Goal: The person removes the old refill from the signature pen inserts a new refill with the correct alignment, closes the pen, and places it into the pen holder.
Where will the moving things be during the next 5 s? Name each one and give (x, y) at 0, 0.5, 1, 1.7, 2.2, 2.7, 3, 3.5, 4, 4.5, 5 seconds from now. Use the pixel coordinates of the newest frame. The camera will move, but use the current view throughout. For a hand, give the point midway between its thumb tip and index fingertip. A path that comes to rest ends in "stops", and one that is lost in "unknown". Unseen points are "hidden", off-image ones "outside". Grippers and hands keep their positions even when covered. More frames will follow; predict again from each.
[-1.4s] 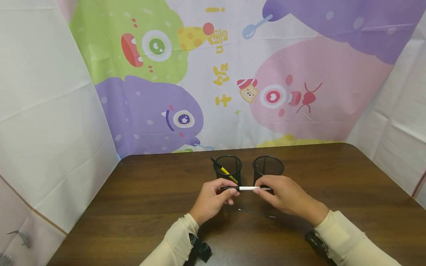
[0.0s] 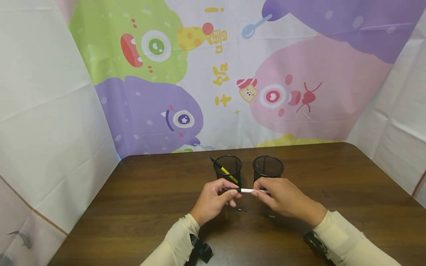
white pen with black grip: (246, 191) (246, 191) (247, 191) (246, 190) (245, 190) (242, 189) (238, 186) (232, 180) (222, 172) (213, 164) (212, 164)
left hand: (235, 187) (235, 187) (235, 186) (236, 185) (235, 183) (232, 180) (228, 177) (222, 172) (211, 164) (201, 157) (202, 157)

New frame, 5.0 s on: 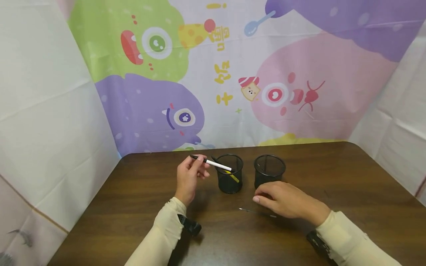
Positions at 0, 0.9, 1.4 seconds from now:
white pen with black grip: (213, 163) (221, 171) (223, 171)
left hand: (203, 156) (218, 162) (216, 161)

